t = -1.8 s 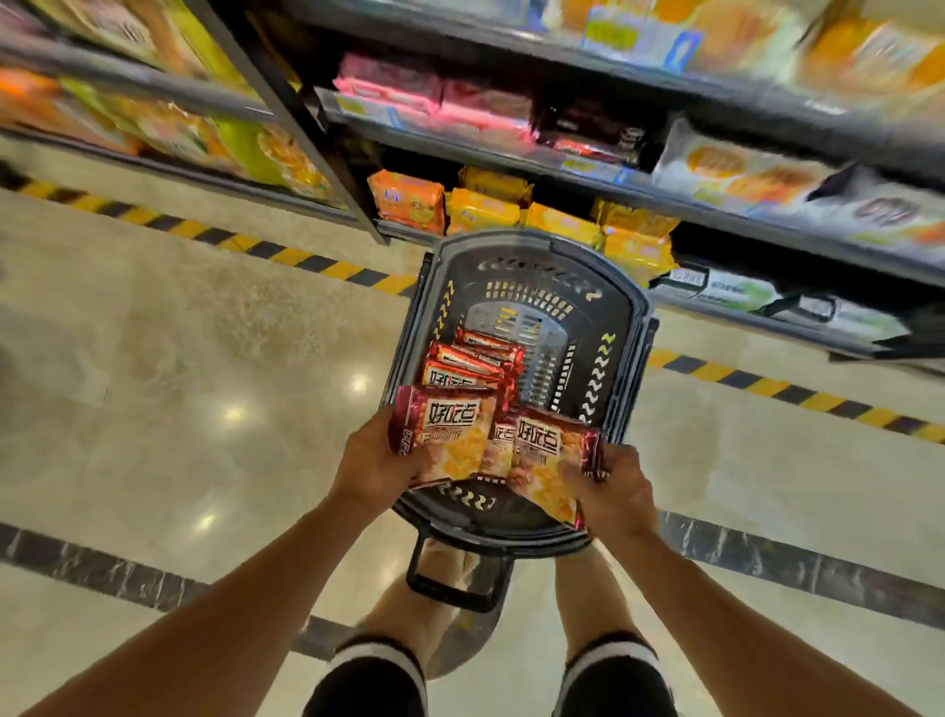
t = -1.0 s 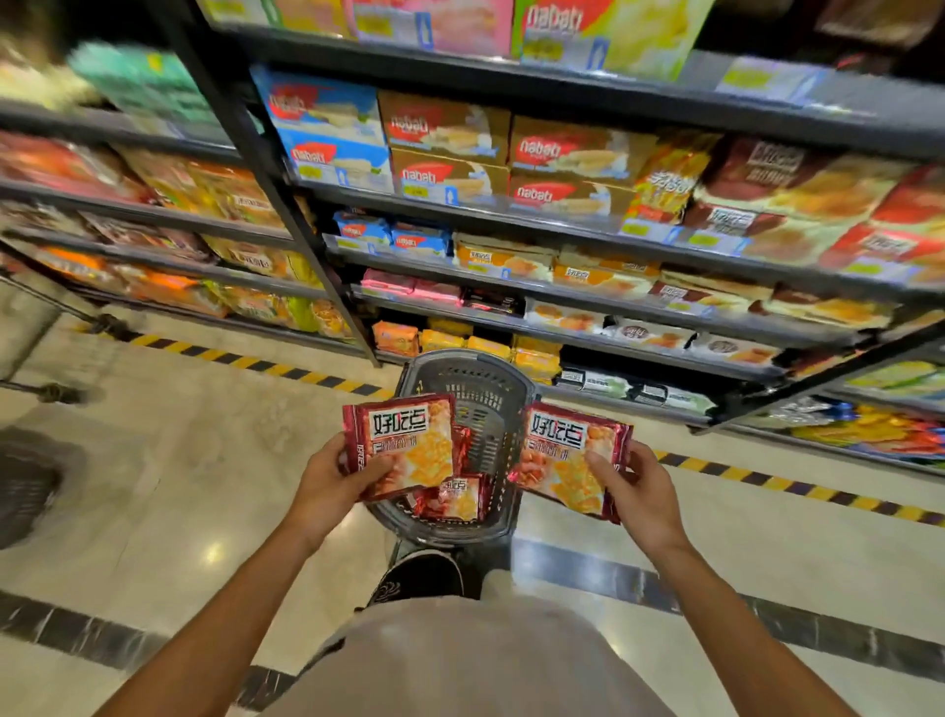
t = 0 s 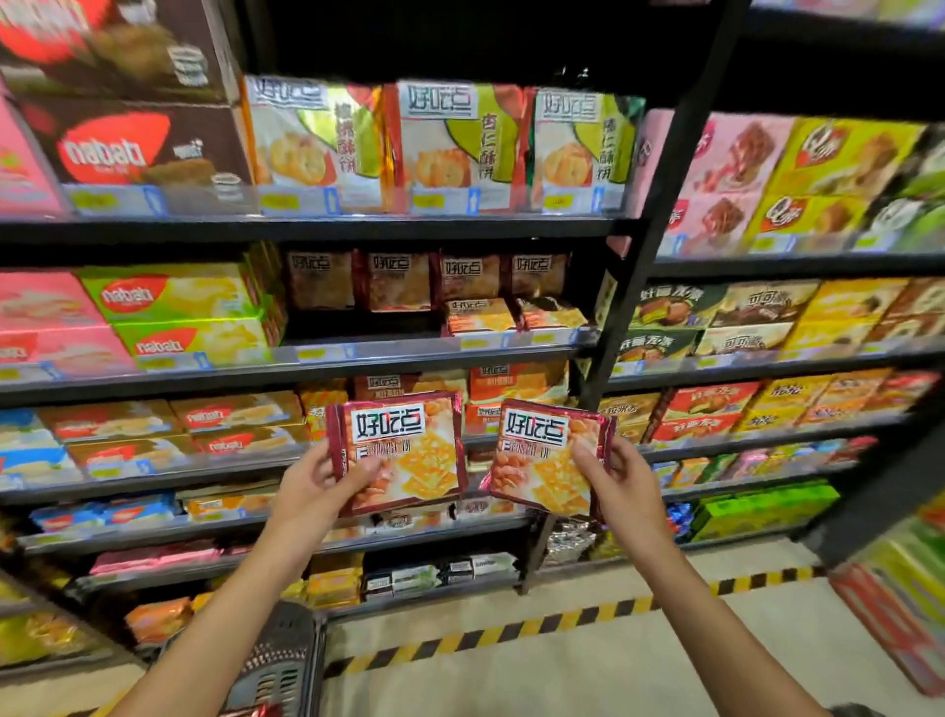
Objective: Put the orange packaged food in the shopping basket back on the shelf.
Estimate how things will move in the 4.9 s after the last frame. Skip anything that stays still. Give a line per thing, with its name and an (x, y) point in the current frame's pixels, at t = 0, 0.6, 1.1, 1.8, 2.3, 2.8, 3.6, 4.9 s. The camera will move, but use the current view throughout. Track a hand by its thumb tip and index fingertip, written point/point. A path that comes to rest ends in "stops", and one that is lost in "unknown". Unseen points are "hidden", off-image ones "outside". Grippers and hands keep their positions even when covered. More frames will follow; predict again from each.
maroon-edged orange biscuit pack: (399, 451) (429, 330) (438, 310) (444, 312) (458, 313) (477, 275) (471, 281) (471, 281)
maroon-edged orange biscuit pack: (549, 458) (557, 362) (549, 320) (533, 285) stops
left hand: (379, 461)/(368, 438) (418, 327)/(411, 316) (430, 307)/(420, 298) (438, 316)/(425, 303) (453, 317)/(440, 302) (471, 278)/(452, 277) (516, 327)/(506, 303) (253, 658)/(227, 626)
right hand: (575, 446)/(581, 440) (572, 329)/(573, 329) (574, 288)/(572, 287) (552, 305)/(561, 294) (533, 317)/(535, 310) (532, 319)/(539, 306) (532, 317)/(534, 305) (342, 576)/(330, 541)

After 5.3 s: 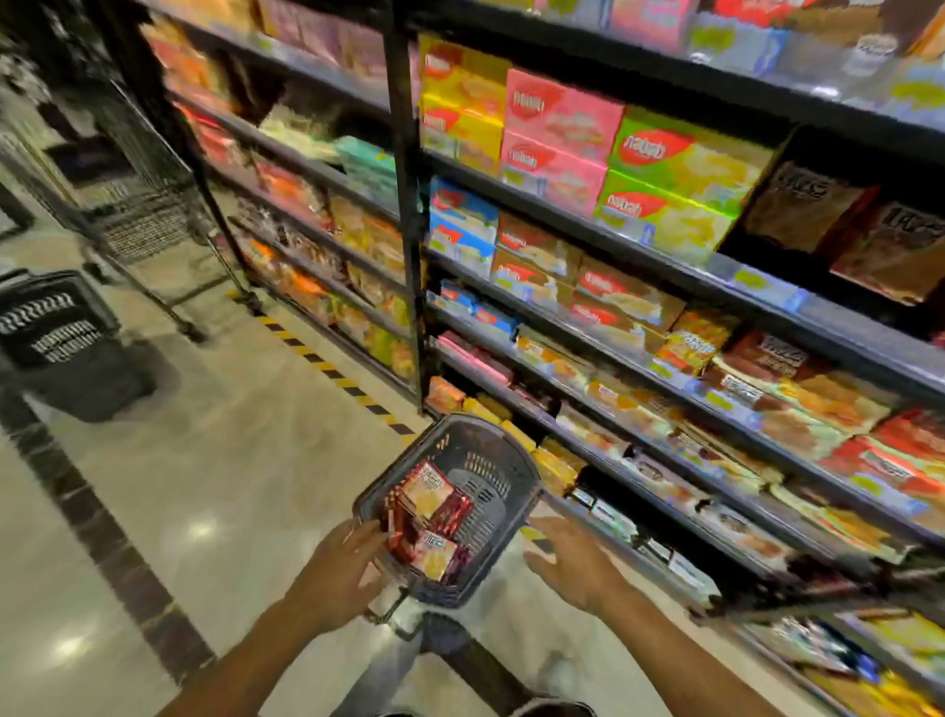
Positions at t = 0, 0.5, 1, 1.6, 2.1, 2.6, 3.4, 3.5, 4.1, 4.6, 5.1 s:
red-edged orange biscuit pack: (425, 491) (425, 491) (425, 491) (429, 488) (427, 480) (390, 480) (349, 495) (351, 495) (360, 467) (360, 418) (431, 421)
red-edged orange biscuit pack: (399, 529) (399, 529) (399, 529) (399, 529) (399, 529) (399, 526) (400, 522) (401, 525) (415, 502) (450, 453) (536, 473)
left hand: (386, 574)/(381, 548) (388, 523)/(387, 504) (404, 501)/(404, 498) (399, 511)/(405, 499) (400, 484)/(401, 474) (381, 482)/(380, 475) (341, 496)/(336, 490) (343, 495)/(339, 489) (352, 467)/(347, 459) (349, 414)/(347, 407) (415, 420)/(416, 397)
right hand: (514, 547)/(524, 522) (482, 519)/(491, 504) (450, 510)/(464, 508) (427, 496)/(444, 505) (430, 495)/(436, 494) (401, 485)/(405, 487) (385, 526)/(403, 525) (389, 530)/(404, 527) (421, 504)/(424, 498) (461, 459)/(465, 449) (561, 482)/(574, 465)

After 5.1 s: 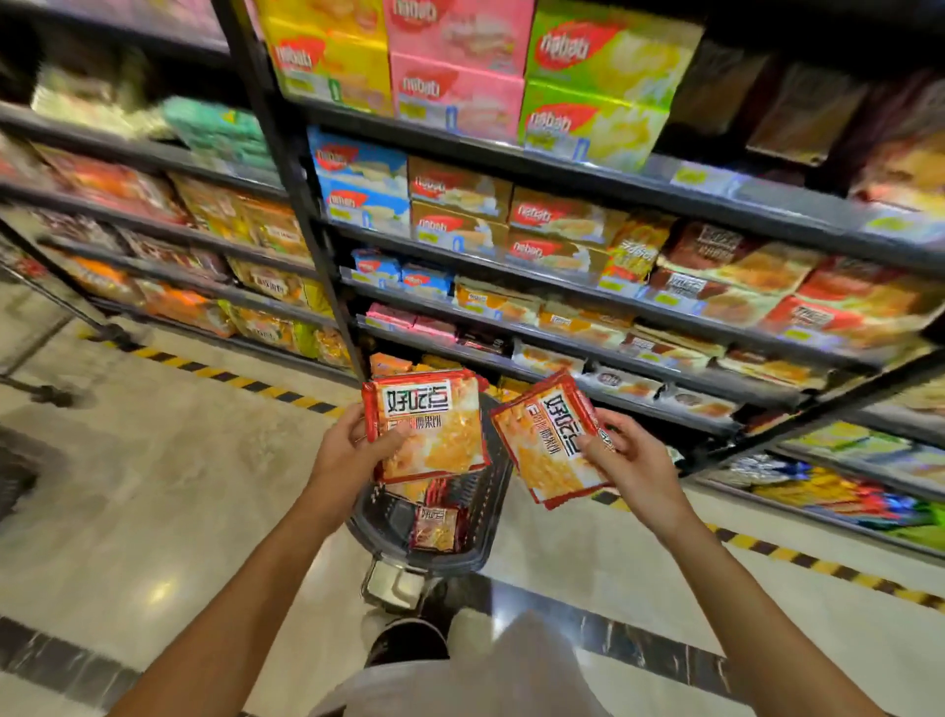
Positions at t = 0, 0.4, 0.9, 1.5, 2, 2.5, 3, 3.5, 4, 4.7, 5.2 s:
red-edged orange biscuit pack: (427, 426) (636, 419) (773, 313) (725, 186) (707, 169) (708, 168) (709, 175) (714, 168) (742, 138) (691, 150) (694, 152)
red-edged orange biscuit pack: (552, 439) (770, 469) (907, 383) (871, 196) (797, 143) (762, 170) (762, 178) (769, 183) stops
left hand: (409, 431)/(398, 405) (649, 427)/(616, 392) (807, 310)/(770, 279) (738, 173)/(721, 149) (727, 155)/(702, 134) (723, 152)/(699, 130) (723, 160)/(706, 139) (728, 154)/(711, 133) (759, 117)/(724, 90) (711, 184)/(702, 151) (736, 203)/(724, 176)
right hand: (581, 440)/(585, 418) (854, 477)/(846, 453) outside outside (864, 104)/(871, 126) (819, 151)/(833, 156) (789, 186)/(783, 172) (800, 201)/(792, 182) (779, 169)/(836, 105) (722, 165)/(733, 147) (771, 196)/(777, 168)

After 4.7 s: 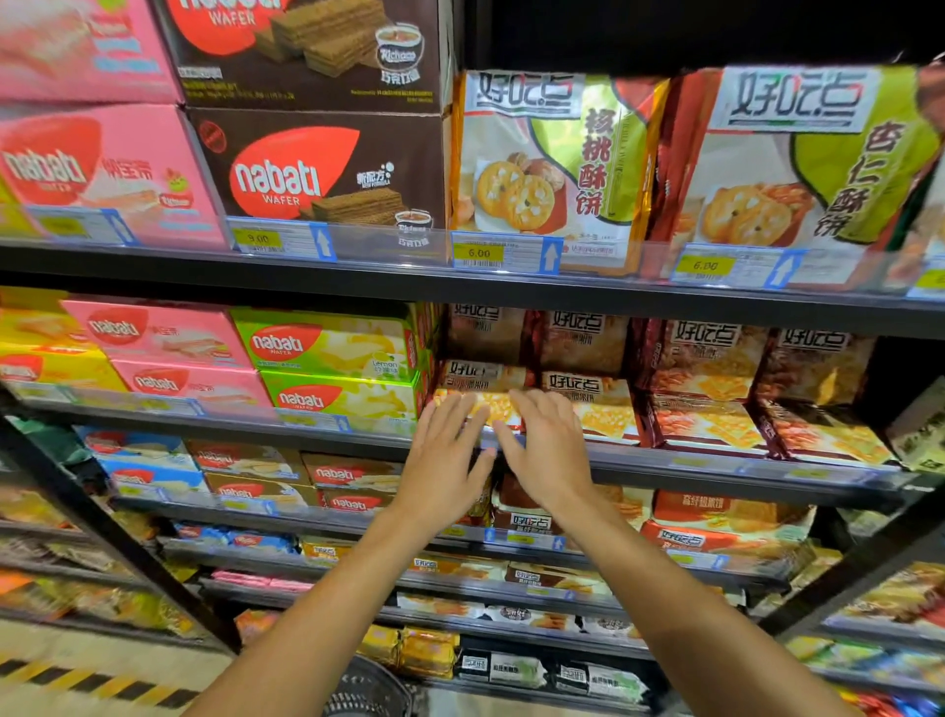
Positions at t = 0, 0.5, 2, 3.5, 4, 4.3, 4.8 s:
left hand: (491, 445)/(481, 403) (523, 464)/(514, 425) outside outside outside outside outside
right hand: (500, 420)/(514, 394) (552, 458)/(563, 413) outside outside outside outside outside

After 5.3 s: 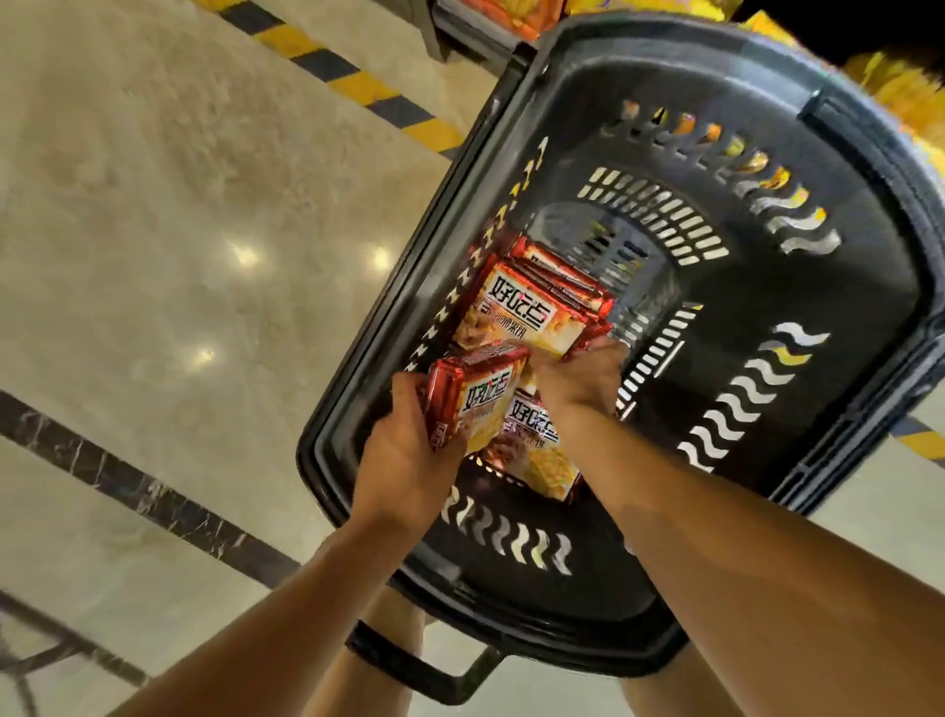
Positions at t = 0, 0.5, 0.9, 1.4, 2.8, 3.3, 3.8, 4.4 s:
red-edged orange biscuit pack: (475, 396) (483, 393) (443, 432) hidden hidden hidden hidden hidden
red-edged orange biscuit pack: (520, 318) (546, 322) (708, 449) hidden hidden hidden hidden hidden
left hand: (468, 422)/(435, 386) (474, 422)/(436, 379) (447, 453)/(375, 389) unknown
right hand: (528, 342)/(596, 345) (538, 345)/(576, 345) (699, 444)/(732, 424) unknown

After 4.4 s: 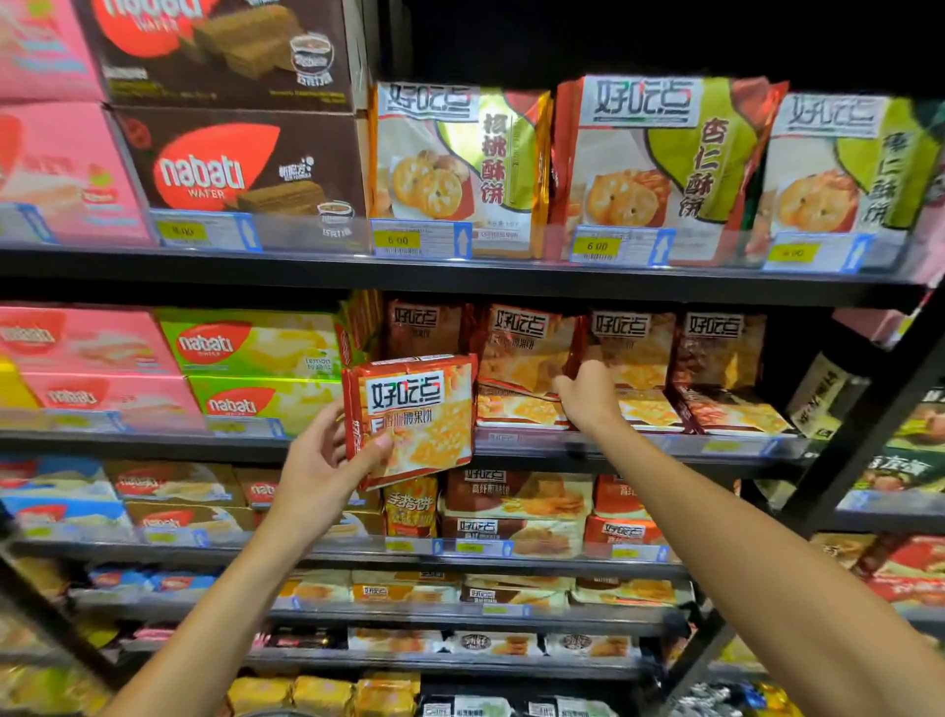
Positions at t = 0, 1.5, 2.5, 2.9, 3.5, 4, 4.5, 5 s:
red-edged orange biscuit pack: (412, 417) (433, 341) (429, 341) (429, 341) (429, 341) (429, 341) hidden hidden
left hand: (388, 443)/(372, 400) (415, 374)/(409, 386) (461, 396)/(432, 406) (456, 402)/(430, 414) (405, 555)/(374, 497) outside outside outside
right hand: (559, 379)/(561, 390) (515, 399)/(525, 386) (503, 396)/(526, 400) (506, 404)/(523, 394) (483, 528)/(475, 470) outside outside outside

